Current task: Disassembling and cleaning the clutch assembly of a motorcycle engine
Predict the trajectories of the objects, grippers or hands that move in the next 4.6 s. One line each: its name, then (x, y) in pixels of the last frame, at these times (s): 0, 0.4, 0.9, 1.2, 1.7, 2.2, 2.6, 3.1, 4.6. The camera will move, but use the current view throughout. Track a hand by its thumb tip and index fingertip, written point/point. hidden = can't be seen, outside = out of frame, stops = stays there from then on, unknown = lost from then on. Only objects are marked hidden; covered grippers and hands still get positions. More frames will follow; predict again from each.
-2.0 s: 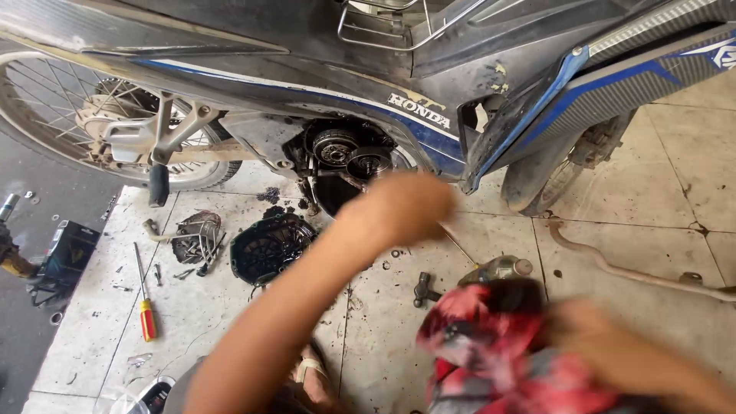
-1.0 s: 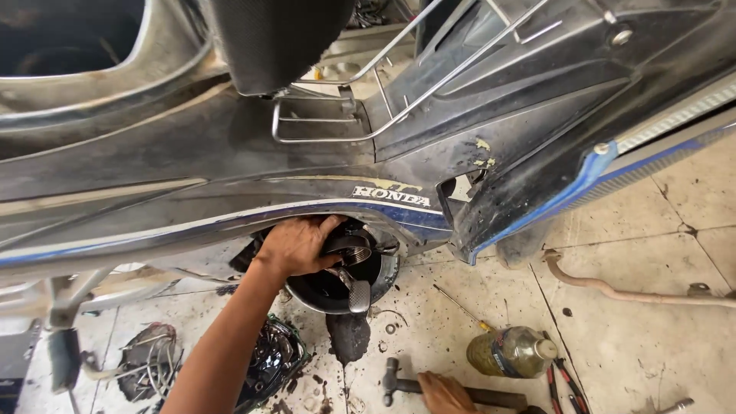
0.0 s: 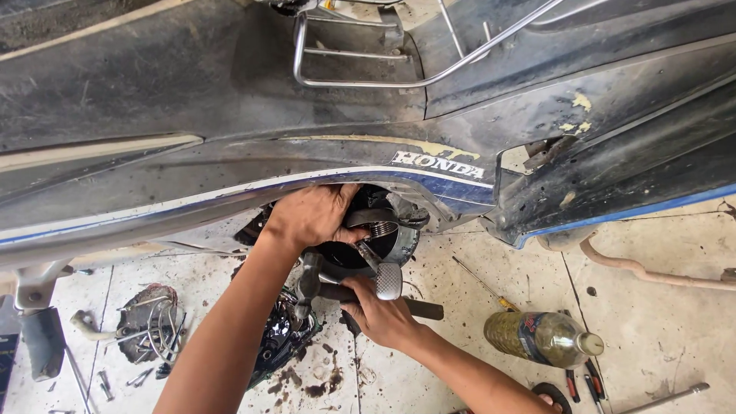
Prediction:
ball-peen hammer: (366, 298) (358, 288) (358, 292) (355, 288) (351, 280) (355, 284) (354, 284) (355, 277) (338, 273)
left hand: (367, 239)/(352, 177) (361, 239)/(350, 194) (359, 235)/(343, 198) (356, 235)/(349, 193) (354, 235)/(354, 189) (362, 234)/(345, 203) (358, 239)/(347, 196) (364, 234)/(343, 198) (370, 244)/(334, 217)
right hand: (346, 304)/(348, 282) (341, 295)/(340, 276) (339, 302)/(340, 281) (340, 295)/(338, 278) (334, 286)/(332, 269) (335, 289)/(334, 274) (334, 289)/(333, 274) (336, 285)/(329, 267) (326, 284)/(327, 267)

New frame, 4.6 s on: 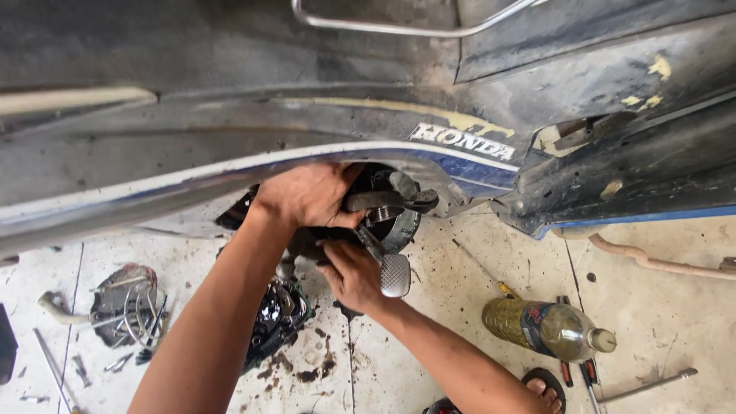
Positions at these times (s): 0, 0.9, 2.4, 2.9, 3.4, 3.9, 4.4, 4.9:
ball-peen hammer: (333, 255) (328, 260) (393, 365) (388, 363) (494, 379) (402, 258) (376, 289) (369, 277)
left hand: (373, 228)/(331, 194) (367, 226)/(332, 194) (373, 206)/(363, 156) (349, 235)/(346, 184) (286, 211)/(297, 218) (258, 259)/(302, 218) (299, 219)/(305, 211) (318, 211)/(308, 206)
right hand: (320, 265)/(320, 247) (317, 267)/(314, 250) (365, 359)/(364, 349) (358, 358)/(359, 345) (402, 324)/(387, 290) (361, 243)/(351, 218) (344, 263)/(341, 233) (348, 261)/(339, 235)

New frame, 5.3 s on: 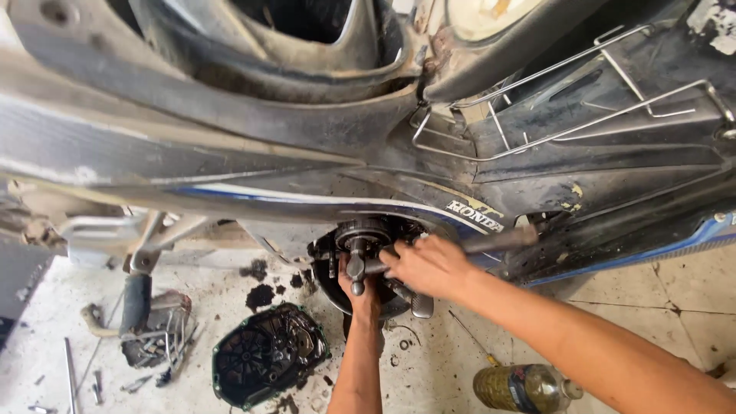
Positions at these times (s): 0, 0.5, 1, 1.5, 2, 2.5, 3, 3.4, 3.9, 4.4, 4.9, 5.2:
ball-peen hammer: (437, 252) (468, 378) (438, 413) outside stops
left hand: (359, 253)/(354, 249) (364, 253)/(354, 245) (363, 248)/(347, 240) (368, 247)/(352, 240) (368, 246)/(351, 239) (370, 246)/(356, 239) (367, 248)/(353, 241) (363, 252)/(354, 239) (346, 258)/(345, 252) (391, 377)/(399, 382) outside outside
right hand: (405, 258)/(397, 248) (430, 383)/(425, 371) unknown

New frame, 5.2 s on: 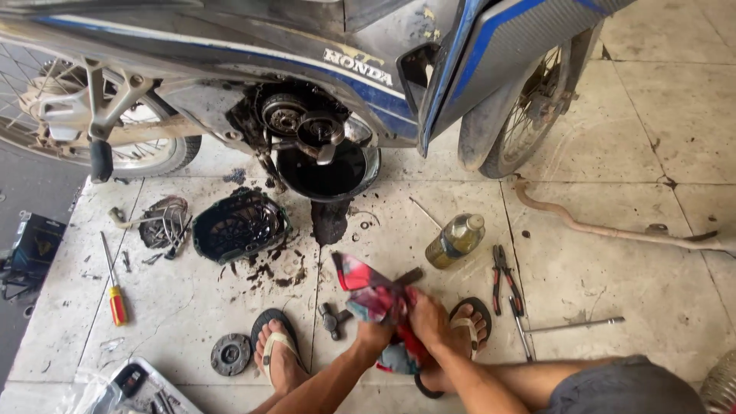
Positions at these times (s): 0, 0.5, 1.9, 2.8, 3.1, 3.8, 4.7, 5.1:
red patterned rag: (379, 310) (373, 324) stops
round centrifugal clutch shoe assembly: (231, 354) hidden hidden hidden hidden (212, 344) (268, 180) (301, 151)
small metal washer: (365, 225) (365, 225) (305, 152) hidden hidden hidden hidden hidden
left hand: (394, 330)/(394, 329) (292, 295)/(306, 281) (285, 142)/(283, 137) (285, 139)/(283, 140) (293, 143)/(288, 129) (230, 320)/(219, 291) (262, 184)/(265, 184) (300, 144)/(288, 155)
right hand: (413, 300)/(406, 299) (369, 244)/(364, 239) (310, 255)/(315, 253) (309, 268)/(311, 267) (309, 273)/(311, 272) (331, 297)/(330, 290) (298, 114)/(291, 119) (322, 146)/(322, 135)

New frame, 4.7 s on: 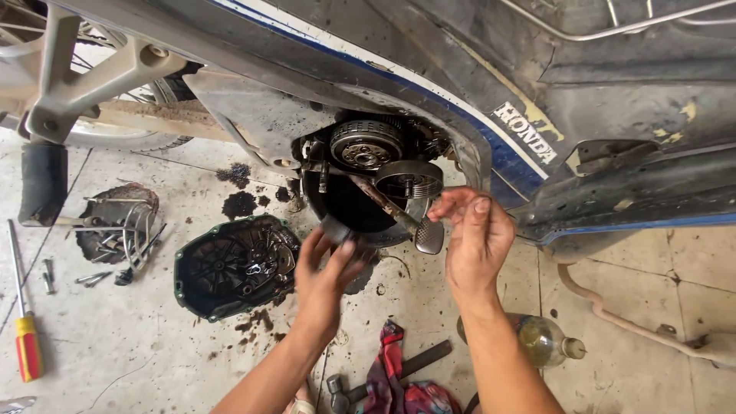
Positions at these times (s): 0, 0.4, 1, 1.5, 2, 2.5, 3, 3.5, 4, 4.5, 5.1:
round centrifugal clutch shoe assembly: (336, 231) (387, 198) (407, 193) (411, 189) (413, 191) (417, 187) (414, 180) stops
left hand: (347, 252)/(323, 231) (406, 203)/(365, 198) (419, 198)/(380, 202) (401, 184)/(366, 188) (395, 200)/(374, 187) (398, 192)/(382, 189) (380, 217)/(364, 208) (240, 254)/(251, 253) (270, 252)/(272, 253) (371, 222)/(371, 213) (404, 196)/(398, 195)
right hand: (479, 203)/(447, 196) (435, 212)/(437, 195) (434, 210)/(444, 190) (437, 198)/(446, 193) (435, 196)/(444, 198) (437, 194)/(449, 197) (420, 222)/(430, 225) (326, 314)/(327, 305) (332, 301)/(333, 293) (414, 276)/(417, 267) (425, 193)/(435, 190)

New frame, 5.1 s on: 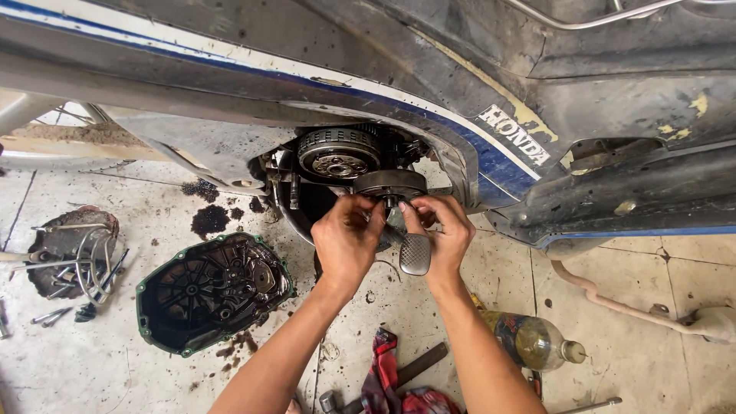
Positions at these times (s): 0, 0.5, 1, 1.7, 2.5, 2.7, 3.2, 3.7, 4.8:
plastic bottle of yellowish fluid: (524, 339) (524, 339) (524, 339) (524, 339) (524, 339) (524, 339) (524, 339) (524, 339) (515, 315)
left hand: (378, 209)/(372, 209) (380, 200)/(359, 204) (381, 202)/(362, 206) (350, 217)/(334, 217) (198, 288)/(204, 284) (209, 283)/(213, 280) (261, 281)/(253, 280) (232, 277)/(235, 278) (308, 254)/(315, 252)
right hand: (401, 203)/(411, 201) (405, 195)/(412, 204) (403, 194)/(411, 206) (409, 211)/(422, 217) (299, 296)/(298, 287) (304, 299)/(303, 291) (312, 304)/(312, 298) (322, 309)/(321, 302) (491, 320)/(527, 312)

